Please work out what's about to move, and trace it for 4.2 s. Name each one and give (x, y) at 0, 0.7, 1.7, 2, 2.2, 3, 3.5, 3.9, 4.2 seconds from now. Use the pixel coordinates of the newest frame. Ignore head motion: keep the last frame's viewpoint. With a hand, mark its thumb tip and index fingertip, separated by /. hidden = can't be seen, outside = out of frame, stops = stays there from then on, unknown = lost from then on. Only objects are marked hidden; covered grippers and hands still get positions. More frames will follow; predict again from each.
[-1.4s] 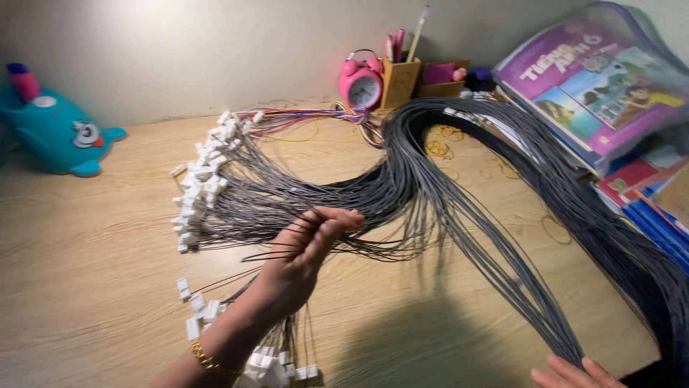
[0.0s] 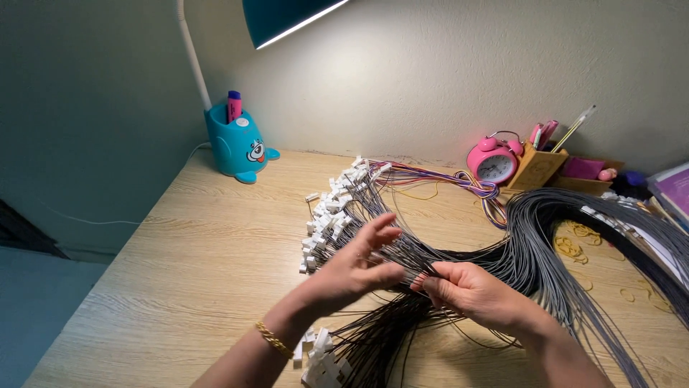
bunch of gray wires: (433, 272) (409, 274) (414, 243) (408, 258) (401, 254) (373, 250) (376, 256) (380, 246) (374, 247)
white connector with black wire: (299, 306) (299, 306) (299, 306) (299, 306) (299, 306) (299, 306) (300, 281) (343, 242) (344, 242)
left hand: (399, 267)/(398, 216) (369, 228)/(392, 216) (385, 277)/(383, 275) (370, 272)/(374, 253) (365, 273)/(369, 254) (291, 297)/(294, 278) (301, 296)/(309, 273) (342, 246)/(347, 231) (342, 245)/(348, 229)
right hand: (422, 280)/(427, 295) (401, 280)/(410, 298) (401, 249)/(396, 263) (398, 261)/(403, 283) (392, 259)/(393, 279) (368, 254)/(372, 270) (363, 265)/(364, 270) (369, 250)/(367, 257) (366, 252)/(368, 260)

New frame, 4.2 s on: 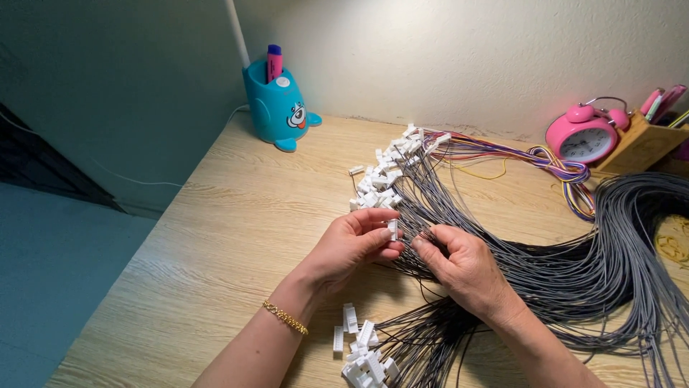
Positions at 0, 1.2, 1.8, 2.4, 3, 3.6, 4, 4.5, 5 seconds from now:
bunch of gray wires: (428, 236) (433, 234) (433, 236) (435, 237) (431, 233) (443, 222) (443, 229) (437, 234) (434, 237)
left hand: (391, 231)/(397, 213) (396, 237)/(401, 215) (403, 238)/(402, 217) (408, 239)/(407, 217) (395, 236)/(398, 216) (361, 308)/(371, 290) (384, 346)/(375, 332) (395, 365)/(376, 372) (389, 335)/(376, 319)
right hand: (418, 242)/(420, 251) (418, 241)/(420, 245) (418, 241)/(425, 250) (420, 243)/(421, 250) (421, 233)/(416, 240) (434, 228)/(430, 229) (428, 235)/(441, 253) (425, 241)/(438, 258) (424, 245)/(421, 249)

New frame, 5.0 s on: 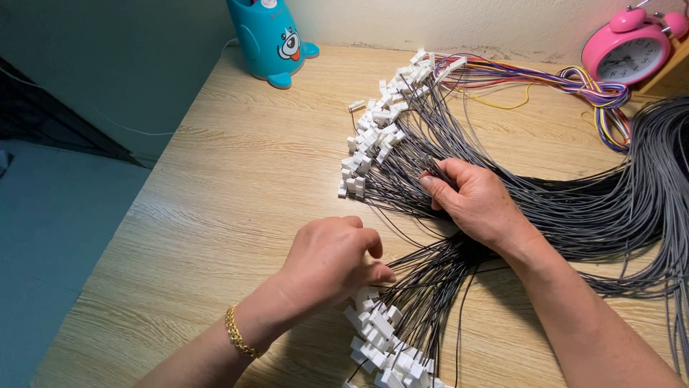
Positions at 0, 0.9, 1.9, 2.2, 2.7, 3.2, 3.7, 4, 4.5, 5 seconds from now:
bunch of gray wires: (437, 171) (402, 214) (398, 207) (409, 201) (421, 191) (418, 191) (419, 175) (414, 182) (411, 189) (419, 181)
white connector with black wire: hidden hidden (367, 212) (365, 213) (377, 189) (378, 191) (384, 174) (386, 184) hidden hidden
white connector with black wire: hidden hidden (359, 233) (358, 223) (349, 231) (340, 238) (331, 246) stops
left hand: (385, 271)/(372, 256) (377, 229)/(371, 232) (360, 189)/(381, 191) (361, 191)/(376, 196) (371, 227)/(356, 218) (382, 212)/(391, 174) (381, 181)/(385, 173) (384, 181)/(391, 171) (391, 180)/(396, 182) (395, 181)/(400, 186)
right hand: (426, 180)/(423, 186) (400, 227)/(401, 237) (395, 225)/(397, 235) (394, 215)/(397, 223) (408, 203)/(409, 213) (405, 201)/(408, 217) (411, 187)/(406, 192) (409, 184)/(412, 207) (402, 206)/(404, 202) (408, 195)/(408, 193)

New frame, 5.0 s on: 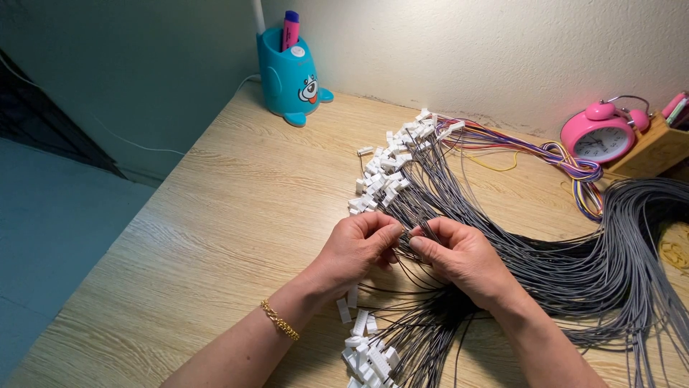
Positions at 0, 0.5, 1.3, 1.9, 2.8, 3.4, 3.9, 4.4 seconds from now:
bunch of gray wires: (424, 228) (432, 228) (435, 229) (435, 231) (430, 235) (430, 225) (400, 253) (407, 248)
white connector with black wire: hidden hidden (397, 229) (399, 223) (403, 226) (395, 216) (378, 230) (382, 229)
left hand: (401, 226)/(404, 231) (400, 226)/(405, 227) (394, 227)/(402, 215) (395, 228)/(399, 218) (401, 230)/(400, 222) (393, 222)/(391, 212) (371, 223)/(378, 213) (360, 278)/(343, 268)
right hand: (413, 240)/(412, 238) (417, 237)/(417, 239) (414, 241)/(415, 241) (415, 242)/(417, 244) (414, 243)/(418, 248) (416, 226)/(412, 227) (393, 262)/(390, 265) (399, 258)/(393, 266)

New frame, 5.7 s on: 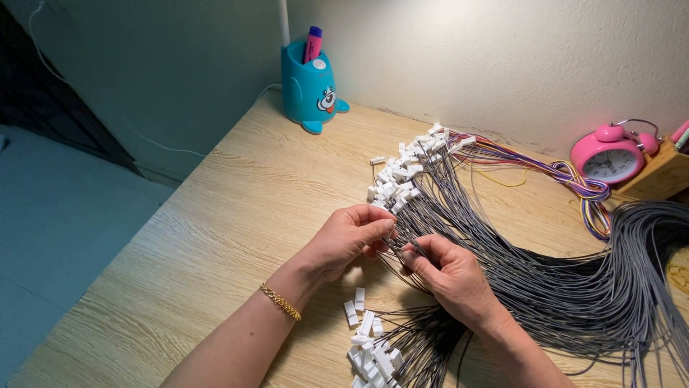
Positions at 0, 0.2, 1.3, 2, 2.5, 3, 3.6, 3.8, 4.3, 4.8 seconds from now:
bunch of gray wires: (418, 248) (424, 242) (434, 242) (438, 239) (439, 238) (438, 239) (438, 243) (437, 244) (439, 230) (433, 240)
white connector with black wire: (389, 232) (390, 231) (399, 230) (401, 231) (400, 229) (405, 231) (410, 234) (410, 234) (401, 224) hidden
left hand: (393, 224)/(392, 223) (391, 223)/(394, 218) (397, 236)/(405, 221) (399, 234)/(407, 216) (398, 235)/(405, 218) (402, 239)/(407, 222) (411, 242)/(408, 230) (412, 243)/(407, 231) (399, 237)/(398, 226) (420, 239)/(424, 230)
right hand: (406, 255)/(403, 257) (411, 252)/(407, 251) (418, 244)/(420, 255) (425, 246)/(421, 248) (420, 243)/(419, 242) (422, 246)/(424, 251) (423, 247)/(427, 255) (422, 248)/(425, 257) (429, 232)/(423, 243) (420, 252)/(416, 246)

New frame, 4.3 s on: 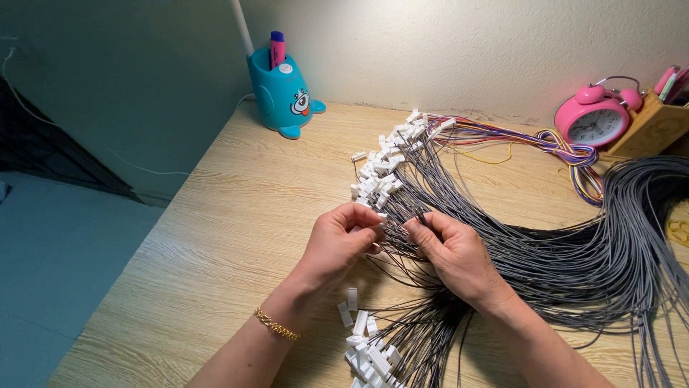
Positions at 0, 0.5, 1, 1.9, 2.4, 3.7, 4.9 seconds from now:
bunch of gray wires: (421, 219) (416, 229) (409, 235) (418, 228) (425, 225) (423, 224) (421, 220)
left hand: (382, 231)/(380, 220) (401, 230)/(404, 221) (408, 239)/(408, 233) (396, 224)/(397, 221) (383, 217)/(389, 211) (380, 218)/(386, 206) (385, 222)/(392, 204)
right hand: (411, 222)/(407, 234) (405, 244)/(401, 237) (395, 251)/(391, 223) (413, 231)/(413, 242) (408, 234)/(410, 239) (407, 237)/(410, 245) (410, 230)/(412, 233)

